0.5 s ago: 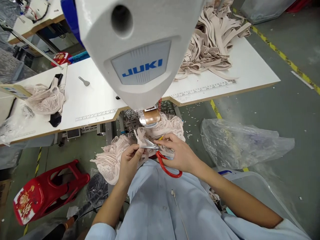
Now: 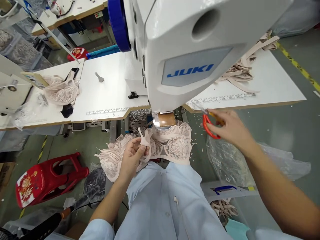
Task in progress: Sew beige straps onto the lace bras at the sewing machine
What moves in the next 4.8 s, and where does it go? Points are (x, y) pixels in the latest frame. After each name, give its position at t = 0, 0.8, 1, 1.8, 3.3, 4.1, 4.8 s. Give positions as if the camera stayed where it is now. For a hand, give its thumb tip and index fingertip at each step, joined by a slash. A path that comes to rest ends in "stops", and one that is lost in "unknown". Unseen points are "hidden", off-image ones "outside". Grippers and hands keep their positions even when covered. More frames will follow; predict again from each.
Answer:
red and yellow handled scissors: (210, 120) (218, 90) stops
black thread snips with red ribbon: hidden (196, 118) (190, 122) (159, 145) (158, 145) (158, 144) (167, 138)
beige lace bra with straps: (160, 147) (149, 152) (154, 149) (161, 141) (158, 140) (157, 142) (157, 146)
left hand: (143, 145)/(143, 141) (126, 142)/(123, 150) (135, 139)/(134, 145) (149, 140)/(149, 144) (151, 145)/(151, 147) (151, 143)/(153, 147) (148, 142)/(149, 145)
right hand: (205, 122)/(206, 110) (191, 100)/(186, 107) unknown

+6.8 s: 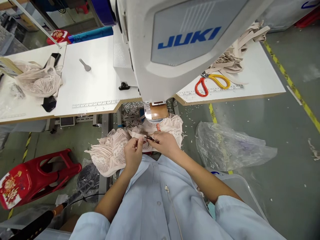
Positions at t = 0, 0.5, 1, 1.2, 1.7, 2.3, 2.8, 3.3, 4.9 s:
black thread snips with red ribbon: (151, 139) (161, 134) (157, 141) (159, 138) (172, 134) hidden hidden hidden hidden
beige lace bra with straps: (149, 135) (149, 138) (150, 137) (150, 138) (150, 139) (156, 141) (171, 137) (171, 131) (171, 121)
left hand: (142, 138)/(144, 145) (143, 137)/(145, 144) (143, 137)/(145, 143) (144, 138)/(146, 143) (136, 136)/(140, 141) (139, 136)/(136, 147) (167, 141)/(163, 151) (160, 124)/(160, 135) (151, 118)/(153, 113)
right hand: (149, 140)/(153, 144) (155, 135)/(157, 137) (151, 141)/(151, 143) (153, 141)/(156, 145) (165, 137)/(169, 142) (193, 141)/(191, 132) (170, 144)/(173, 149) (168, 109)/(170, 114) (162, 90)/(166, 95)

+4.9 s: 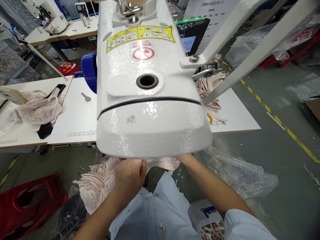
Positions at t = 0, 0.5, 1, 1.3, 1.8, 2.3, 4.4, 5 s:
beige lace bra with straps: (161, 164) (156, 163) (164, 163) (168, 163) (160, 166) (164, 183) (117, 210) (145, 182)
left hand: (142, 160)/(145, 153) (139, 161)/(142, 156) (149, 164)/(153, 157) (158, 167)/(163, 160) (139, 167)/(143, 160) (152, 192)/(155, 192) (98, 232)/(103, 224) (146, 210)/(143, 202)

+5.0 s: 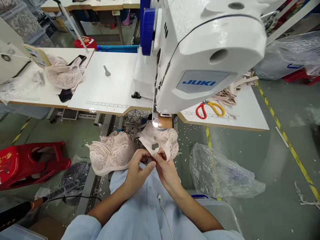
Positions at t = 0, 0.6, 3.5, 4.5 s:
beige lace bra with straps: (158, 144) (161, 142) hidden (168, 159)
left hand: (155, 163)/(153, 158) (156, 150)/(157, 151) unknown
right hand: (156, 154)/(156, 155) (158, 152)/(160, 154) (212, 49)/(204, 53) (176, 131)/(176, 125)

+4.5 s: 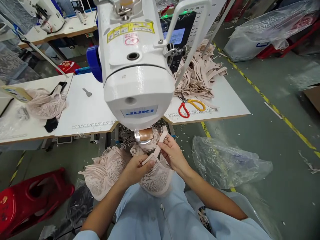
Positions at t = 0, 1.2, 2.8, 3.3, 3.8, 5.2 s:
beige lace bra with straps: (156, 173) (157, 162) (155, 152) (154, 151) (154, 149) (159, 144)
left hand: (155, 161)/(152, 169) (149, 156)/(151, 149) (145, 137)/(150, 136) (146, 137)/(151, 134) (140, 141)/(144, 137) (154, 146)/(150, 133)
right hand: (159, 142)/(159, 135) (153, 140)/(150, 143) unknown

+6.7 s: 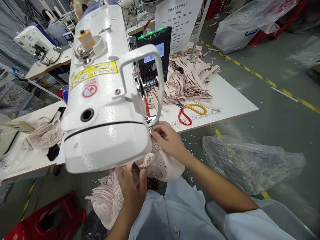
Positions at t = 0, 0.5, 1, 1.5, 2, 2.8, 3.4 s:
beige lace bra with straps: (160, 164) (153, 168) (153, 164) (158, 172) (172, 197) (136, 228) (146, 212)
left hand: (142, 168)/(135, 157) (136, 164)/(132, 159) (137, 166)/(132, 160) (139, 172)/(134, 166) (149, 180)/(161, 180) (14, 202)/(13, 205) (132, 208)/(136, 211)
right hand: (153, 133)/(152, 133) (151, 156)/(153, 150) (149, 157)/(153, 148) (151, 158)/(153, 153) (163, 192)/(159, 188) (182, 205)/(181, 199) (142, 203)/(139, 199)

